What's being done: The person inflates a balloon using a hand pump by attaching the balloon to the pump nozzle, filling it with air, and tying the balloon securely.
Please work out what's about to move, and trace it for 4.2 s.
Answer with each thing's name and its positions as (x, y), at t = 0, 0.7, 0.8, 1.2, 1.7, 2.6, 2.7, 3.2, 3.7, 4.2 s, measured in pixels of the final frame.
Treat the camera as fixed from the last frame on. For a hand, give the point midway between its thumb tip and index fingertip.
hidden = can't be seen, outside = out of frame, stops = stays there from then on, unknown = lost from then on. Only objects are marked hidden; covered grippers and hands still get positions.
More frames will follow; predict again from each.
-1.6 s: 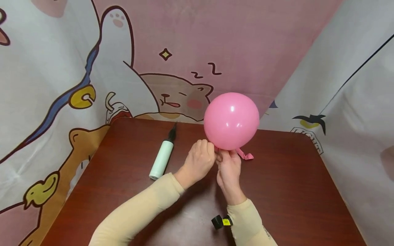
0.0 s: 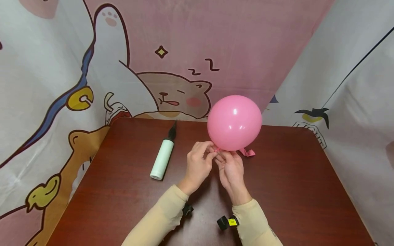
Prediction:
large pink balloon: (235, 123) (232, 123) (233, 122) (234, 123) (227, 124) (229, 126) (230, 126) (223, 122) (215, 117) (214, 129)
left hand: (221, 148) (215, 145) (216, 146) (220, 152) (221, 154) (220, 154) (220, 154) (213, 149) (208, 143) (204, 143)
right hand: (225, 147) (223, 147) (223, 147) (224, 147) (223, 149) (221, 151) (220, 150) (215, 152) (216, 148) (220, 152)

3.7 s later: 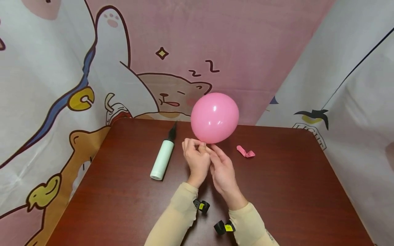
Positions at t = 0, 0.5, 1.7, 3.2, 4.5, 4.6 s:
large pink balloon: (215, 118) (216, 129) (225, 135) (250, 135) (307, 135) (310, 134)
left hand: (208, 144) (204, 143) (217, 174) (204, 158) (177, 151) (176, 151)
right hand: (216, 149) (219, 153) (232, 149) (264, 144) (314, 140) (316, 139)

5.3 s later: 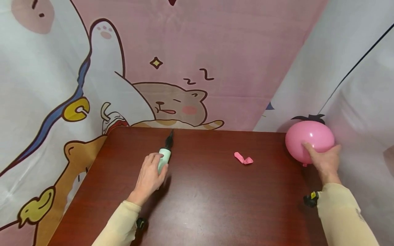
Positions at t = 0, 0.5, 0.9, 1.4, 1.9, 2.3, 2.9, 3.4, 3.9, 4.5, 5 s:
large pink balloon: (310, 142) (301, 143) (326, 167) stops
mint green hand pump: (161, 165) (161, 165) (161, 165) (161, 165) (162, 165) (161, 165) (169, 165) (181, 171) (195, 181) (208, 188) (211, 190)
smaller pink balloon: (244, 160) (244, 160) (244, 160) (244, 160) (242, 160) (242, 162) (241, 165) (234, 164) (233, 160) (236, 146) (236, 143)
left hand: (169, 161) (168, 161) (168, 161) (168, 160) (169, 159) (168, 161) (175, 159) (188, 164) (202, 174) (216, 182) (219, 183)
right hand: (326, 143) (321, 140) (280, 155) (252, 162) (249, 162) (250, 162) (246, 157) (239, 159) (239, 156) (244, 143) (243, 140)

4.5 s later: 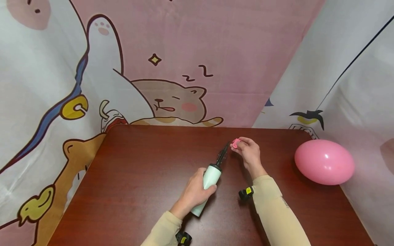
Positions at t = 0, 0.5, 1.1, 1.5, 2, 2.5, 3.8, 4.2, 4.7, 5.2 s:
smaller pink balloon: (236, 143) (235, 140) (234, 139) (229, 142) (230, 142) (231, 142) (235, 138) (258, 123) (254, 126) (251, 127)
left hand: (216, 179) (219, 180) (219, 179) (219, 178) (219, 179) (220, 178) (220, 185) (217, 188) (215, 186) (216, 180)
right hand: (243, 140) (242, 137) (241, 138) (236, 143) (230, 144) (229, 144) (240, 139) (257, 133) (252, 135) (248, 136)

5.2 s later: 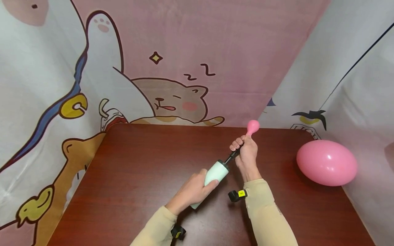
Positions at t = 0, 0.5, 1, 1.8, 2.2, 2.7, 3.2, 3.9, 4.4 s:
mint green hand pump: (211, 180) (205, 183) (212, 179) (205, 182) (216, 175) (207, 189) (216, 176) (211, 182) (218, 177)
smaller pink balloon: (253, 127) (265, 120) (245, 128) (261, 121) (251, 123) (277, 119) (252, 123) (278, 118) (258, 125)
left hand: (217, 181) (212, 185) (219, 179) (212, 183) (222, 175) (214, 189) (223, 177) (218, 184) (226, 177)
right hand: (250, 136) (262, 128) (243, 139) (256, 132) (248, 135) (271, 130) (251, 137) (273, 130) (255, 137)

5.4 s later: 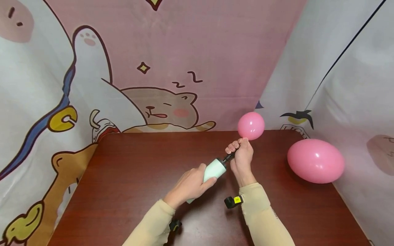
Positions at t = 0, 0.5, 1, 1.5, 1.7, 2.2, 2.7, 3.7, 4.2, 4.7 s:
mint green hand pump: (207, 178) (207, 174) (206, 171) (204, 179) (201, 180) (207, 174) (199, 181) (203, 181) stops
smaller pink balloon: (251, 126) (275, 118) (263, 128) (272, 125) (279, 122) (254, 127) (281, 121) (278, 120) (256, 125) (272, 118)
left hand: (215, 177) (213, 177) (212, 176) (209, 183) (206, 185) (213, 179) (205, 185) (208, 184) (211, 182) (209, 186)
right hand: (247, 139) (267, 129) (256, 138) (265, 135) (271, 133) (247, 140) (272, 132) (268, 133) (250, 140) (263, 134)

